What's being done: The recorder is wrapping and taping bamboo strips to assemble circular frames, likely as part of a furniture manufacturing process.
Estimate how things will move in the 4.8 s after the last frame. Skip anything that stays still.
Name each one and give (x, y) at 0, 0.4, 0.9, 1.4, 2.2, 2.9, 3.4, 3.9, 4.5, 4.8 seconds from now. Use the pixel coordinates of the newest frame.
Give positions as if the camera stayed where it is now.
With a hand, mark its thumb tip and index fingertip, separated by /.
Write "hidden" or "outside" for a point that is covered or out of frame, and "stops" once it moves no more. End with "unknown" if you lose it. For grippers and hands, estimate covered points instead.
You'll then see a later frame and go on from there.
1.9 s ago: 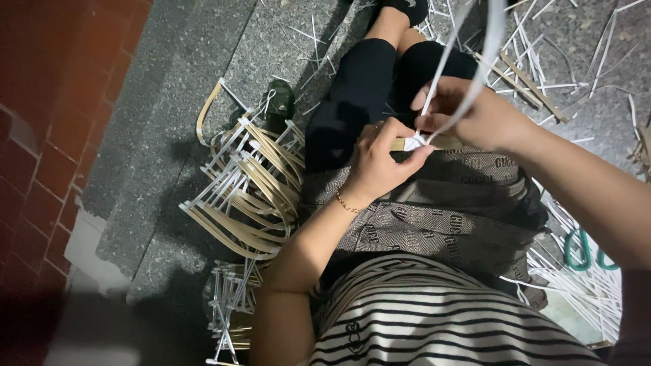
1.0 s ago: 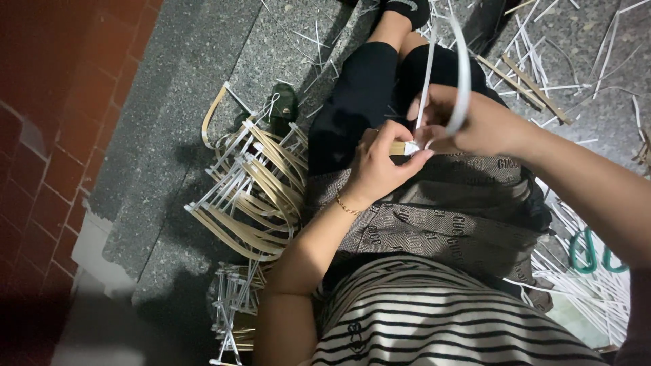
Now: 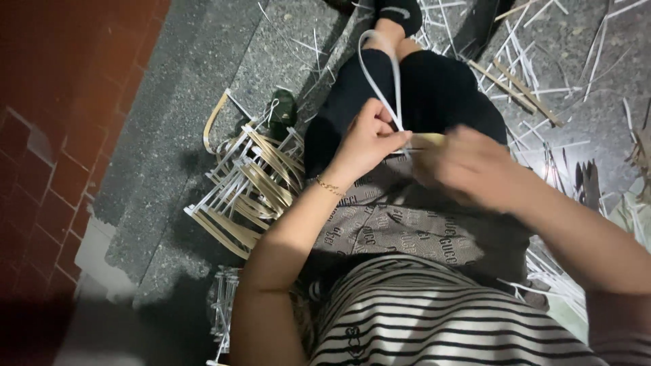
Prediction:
curved bamboo frame with white crossbars: (419, 139) (412, 138) (410, 137) (463, 115) (438, 135) (399, 97) (418, 131) (388, 144) (410, 154) (416, 152)
white binding strip: (374, 41) (444, 190) (462, 73) (578, 139) (440, 156) (361, 72) (425, 139) (415, 139) (403, 139) (415, 132)
left hand: (407, 135)/(389, 121) (400, 129)/(389, 115) (409, 148)/(393, 145) (442, 156)/(448, 128) (416, 149)/(425, 130) (366, 122)/(373, 117) (404, 139)/(410, 135) (390, 144)/(393, 142) (404, 156)/(404, 155) (406, 155)/(407, 153)
right hand: (444, 189)/(437, 179) (511, 130)/(505, 127) (440, 127)/(444, 126) (520, 139)/(531, 135) (487, 183)/(475, 174) (377, 132)/(349, 110) (477, 156)/(457, 143) unknown

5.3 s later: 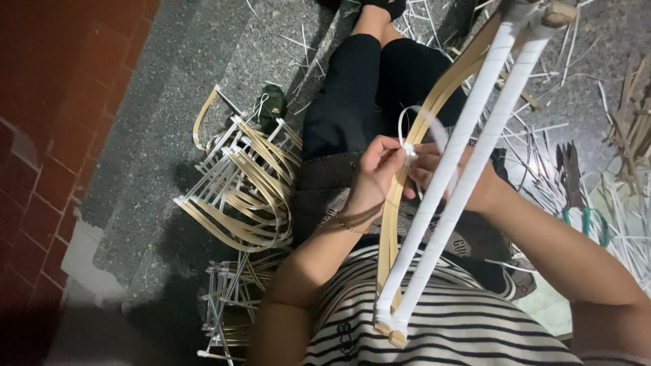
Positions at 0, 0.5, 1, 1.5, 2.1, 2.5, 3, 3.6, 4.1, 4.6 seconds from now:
curved bamboo frame with white crossbars: (409, 149) (413, 148) (414, 148) (416, 158) (419, 143) (425, 140) (410, 130) (420, 142) (407, 135) (407, 138)
white binding strip: (419, 112) (458, 123) (424, 97) (438, 77) (479, 114) (486, 114) (485, 108) (481, 99) (471, 110) (431, 142)
left hand: (402, 151)/(405, 150) (406, 152)/(410, 152) (407, 149)/(409, 149) (413, 151)/(416, 152) (411, 153)/(410, 150) (415, 149)/(416, 150) (402, 146)/(406, 146) (411, 159)/(417, 150) (403, 140)/(405, 139) (401, 139)/(403, 137)
right hand: (419, 176)/(415, 165) (431, 178)/(419, 165) (432, 166)/(427, 139) (432, 154)/(428, 135) (498, 115)/(508, 109) (541, 84)/(530, 86) (543, 123)/(519, 119) (471, 101)/(467, 116) (455, 132)/(460, 124) (428, 161)/(433, 145)

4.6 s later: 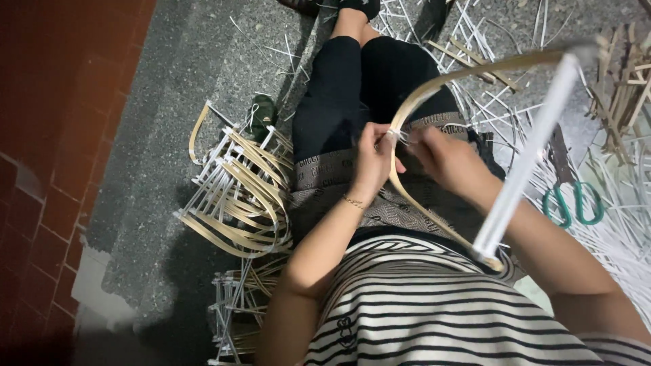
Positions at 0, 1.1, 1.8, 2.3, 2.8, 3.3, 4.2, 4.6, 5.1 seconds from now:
curved bamboo frame with white crossbars: (394, 132) (403, 150) (394, 189) (431, 160) (466, 133) (486, 135) (397, 27) (377, 56) (378, 90)
white binding strip: (417, 134) (425, 129) (433, 150) (507, 140) (516, 136) (526, 129) hidden hidden hidden
green-handled scissors: (566, 178) (566, 178) (566, 178) (566, 178) (622, 174) (610, 198) outside (512, 160) (512, 160)
left hand: (388, 135)/(390, 132) (393, 143)/(396, 142) (414, 163)/(417, 164) (444, 154)/(445, 165) (464, 136)/(476, 132) (481, 136)/(497, 134) (345, 62)/(352, 67) (349, 96)/(339, 84) (376, 105)/(378, 61)
right hand: (417, 153)/(420, 137) (428, 135)/(432, 129) (451, 148)/(451, 131) (556, 177)/(561, 155) (587, 204)/(610, 177) (519, 222)/(537, 189) (558, 186)/(574, 182) (454, 70)/(454, 67) (475, 43)/(475, 40)

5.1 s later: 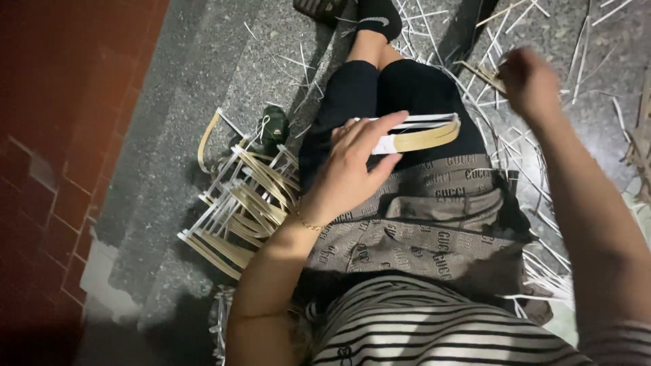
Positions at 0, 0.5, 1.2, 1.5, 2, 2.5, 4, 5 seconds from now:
curved bamboo frame with white crossbars: (399, 140) (384, 151) (376, 160) (380, 165) (382, 169) (398, 183) (397, 179) (385, 182)
white binding strip: (488, 76) (465, 104) (464, 108) (449, 233) (449, 198) (345, 146) (421, 272) (403, 175)
left hand: (394, 154)/(400, 112) (368, 152)/(372, 147) (380, 175)/(378, 161) (383, 180)/(378, 163) (376, 175)/(380, 155) (383, 194)/(386, 170) (387, 189)/(386, 175) (391, 190)/(391, 174)
right hand: (506, 70)/(505, 68) (482, 110)/(487, 98) (454, 131)/(461, 131) (395, 187)/(407, 193) (397, 189)/(405, 184) (398, 171)/(395, 170) (399, 224)/(394, 217) (401, 182)/(409, 177)

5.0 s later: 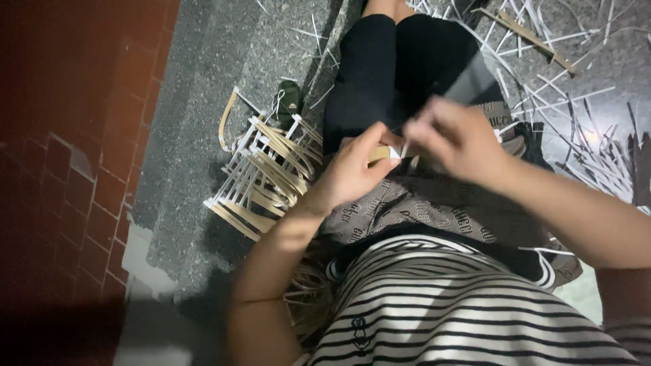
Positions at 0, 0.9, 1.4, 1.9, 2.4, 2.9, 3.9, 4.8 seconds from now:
curved bamboo frame with white crossbars: (392, 153) (375, 132) (398, 147) (402, 150) (403, 153) (405, 153) stops
white binding strip: (409, 144) (401, 131) (429, 113) (430, 117) (428, 118) (429, 117) (431, 115) (430, 123)
left hand: (398, 160)/(396, 144) (363, 133)/(379, 130) (384, 142)/(405, 139) (389, 145)/(410, 140) (391, 144)/(414, 141) (392, 143)/(417, 145) (396, 143)/(420, 141) (398, 142)/(420, 146)
right hand: (407, 151)/(415, 146) (427, 139)/(425, 127) (421, 132)/(423, 123) (419, 134)/(426, 128) (418, 137)/(429, 130) (417, 135)/(429, 131) (422, 138)/(420, 125) (420, 149)/(419, 135)

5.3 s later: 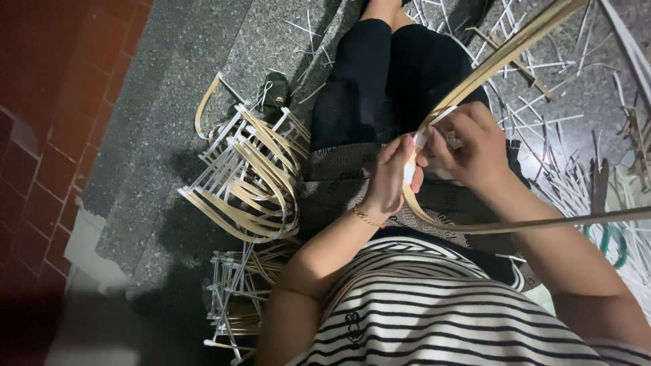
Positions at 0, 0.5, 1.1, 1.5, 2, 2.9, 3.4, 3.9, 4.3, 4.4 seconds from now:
curved bamboo frame with white crossbars: (417, 145) (415, 146) (419, 141) (419, 144) (409, 142) (428, 138) (411, 126) (402, 132) (412, 125) (421, 132)
white binding strip: (444, 115) (431, 112) (438, 113) (445, 115) (435, 119) (455, 121) (438, 109) (426, 169) (422, 183) (451, 167)
left hand: (406, 136)/(427, 142) (405, 137)/(423, 143) (410, 136)/(428, 140) (408, 135)/(427, 144) (399, 131)/(418, 136) (412, 133)/(425, 136) (396, 124)/(414, 123) (391, 117)/(410, 122) (411, 125)/(429, 121) (419, 126)/(437, 126)
right hand: (431, 137)/(436, 131) (430, 140)/(433, 123) (427, 138)/(435, 126) (433, 143)/(432, 130) (423, 150)/(428, 137) (440, 168)/(447, 158) (412, 153)/(415, 136) (460, 204)/(454, 187) (423, 182)/(418, 165) (435, 183)/(427, 175)

